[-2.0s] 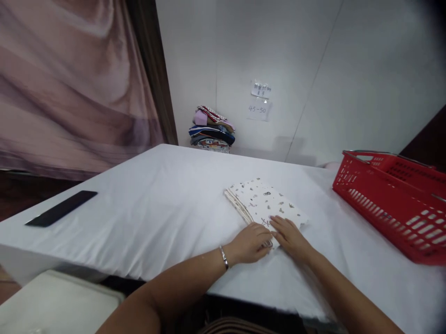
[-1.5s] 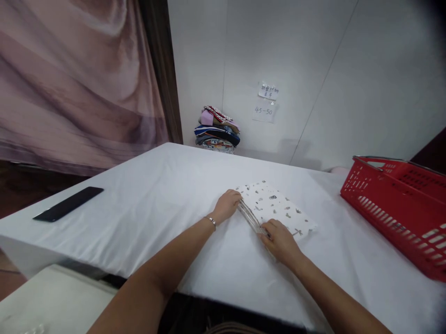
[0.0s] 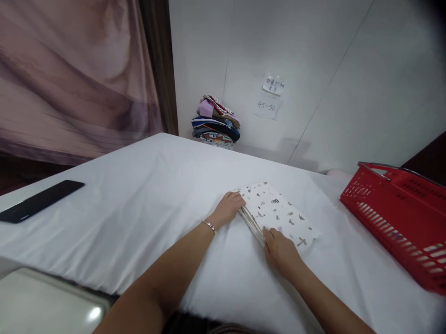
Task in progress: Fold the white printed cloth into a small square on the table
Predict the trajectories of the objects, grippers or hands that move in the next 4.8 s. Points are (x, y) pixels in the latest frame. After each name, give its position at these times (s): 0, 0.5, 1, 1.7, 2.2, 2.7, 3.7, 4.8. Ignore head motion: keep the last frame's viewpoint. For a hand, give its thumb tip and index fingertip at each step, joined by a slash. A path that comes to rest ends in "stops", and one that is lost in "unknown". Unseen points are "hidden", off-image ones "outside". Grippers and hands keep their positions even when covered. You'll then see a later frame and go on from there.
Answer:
white printed cloth: (276, 214) (274, 217) (274, 215) (273, 215) (267, 219) (268, 220) (267, 216) (268, 214)
left hand: (238, 206)/(246, 207) (240, 207)/(245, 207) (234, 196)/(235, 197) (235, 191)/(235, 193) (234, 193)/(235, 193) (234, 193)/(233, 194) (237, 191)/(235, 191) (233, 192)/(233, 195)
right hand: (269, 243)/(263, 232) (264, 238)/(260, 228) (245, 238)/(243, 214) (240, 237)/(238, 212) (260, 188)/(258, 182) (260, 183)/(262, 180) (248, 186)/(243, 186) (238, 194)/(236, 187)

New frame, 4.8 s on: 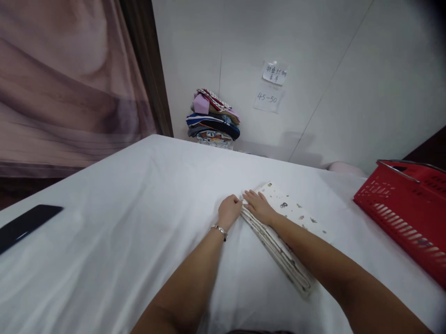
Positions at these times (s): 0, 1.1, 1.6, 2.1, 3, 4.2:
white printed cloth: (281, 226) (285, 221) (282, 225) (282, 221) (298, 220) (298, 220)
left hand: (239, 203)/(240, 205) (242, 201)/(242, 203) (243, 198)/(243, 201) (244, 202)/(242, 200) (272, 227)/(273, 227) (269, 223)/(267, 228)
right hand: (245, 205)/(241, 195) (272, 257)/(267, 231) (327, 243)/(339, 235) (322, 220)/(332, 210) (305, 247)/(296, 239) (306, 248)/(296, 241)

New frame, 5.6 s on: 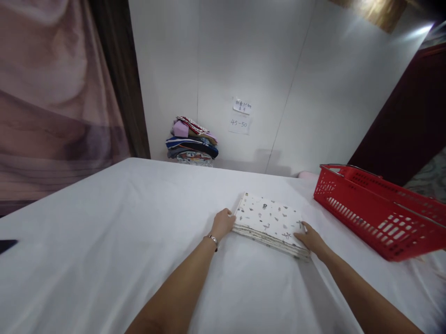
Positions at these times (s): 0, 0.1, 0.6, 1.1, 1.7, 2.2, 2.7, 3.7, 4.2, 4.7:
white printed cloth: (269, 221) (270, 221) (279, 224) (281, 225) stops
left hand: (233, 217)/(232, 215) (238, 222)/(237, 221) (256, 237)/(251, 241) (254, 232)/(252, 232) (248, 229)/(248, 235) (241, 201)/(246, 198) (243, 201)/(248, 204) (260, 216)/(261, 211) (266, 249)/(270, 241) (265, 250)/(270, 244)
right hand: (296, 232)/(301, 223) (300, 229)/(306, 220) (275, 218)/(273, 219) (253, 216)/(252, 220) (249, 220)/(249, 222) (253, 250)/(247, 239) (255, 252)/(245, 242) (276, 270)/(264, 260) (322, 235)/(324, 244) unknown

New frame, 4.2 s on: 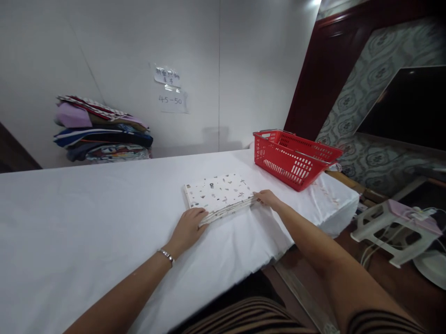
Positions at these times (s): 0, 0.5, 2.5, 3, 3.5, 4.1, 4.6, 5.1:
white printed cloth: (220, 196) (220, 195) (215, 200) (209, 202) (210, 204) (212, 207) (213, 210) (211, 206)
left hand: (206, 223)/(210, 215) (205, 225)/(210, 217) (190, 194)/(182, 192) unknown

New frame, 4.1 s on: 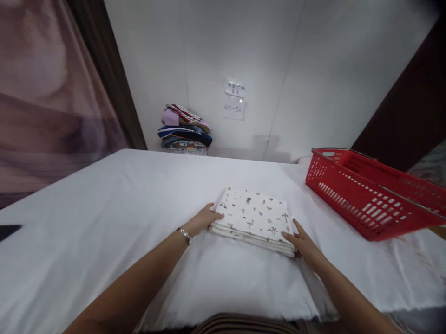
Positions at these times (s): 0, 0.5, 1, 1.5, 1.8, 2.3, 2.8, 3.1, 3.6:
white printed cloth: (252, 217) (252, 220) (253, 217) (252, 217) (252, 217) (251, 217) (253, 220) (252, 220) (248, 206)
left hand: (225, 214)/(213, 203) (220, 222)/(212, 206) (220, 227)/(224, 218) (221, 232)/(226, 232) (232, 234)/(235, 233) (231, 240)/(233, 236) (226, 200)/(219, 200) (229, 200)/(223, 203) (227, 189)/(221, 191)
right hand: (283, 229)/(293, 220) (284, 236)/(293, 224) (274, 246)/(267, 238) (271, 248)/(263, 243) (256, 241)/(249, 238) (261, 245)/(251, 240) (280, 204)/(287, 201) (277, 202)/(285, 198) (274, 189)/(284, 187)

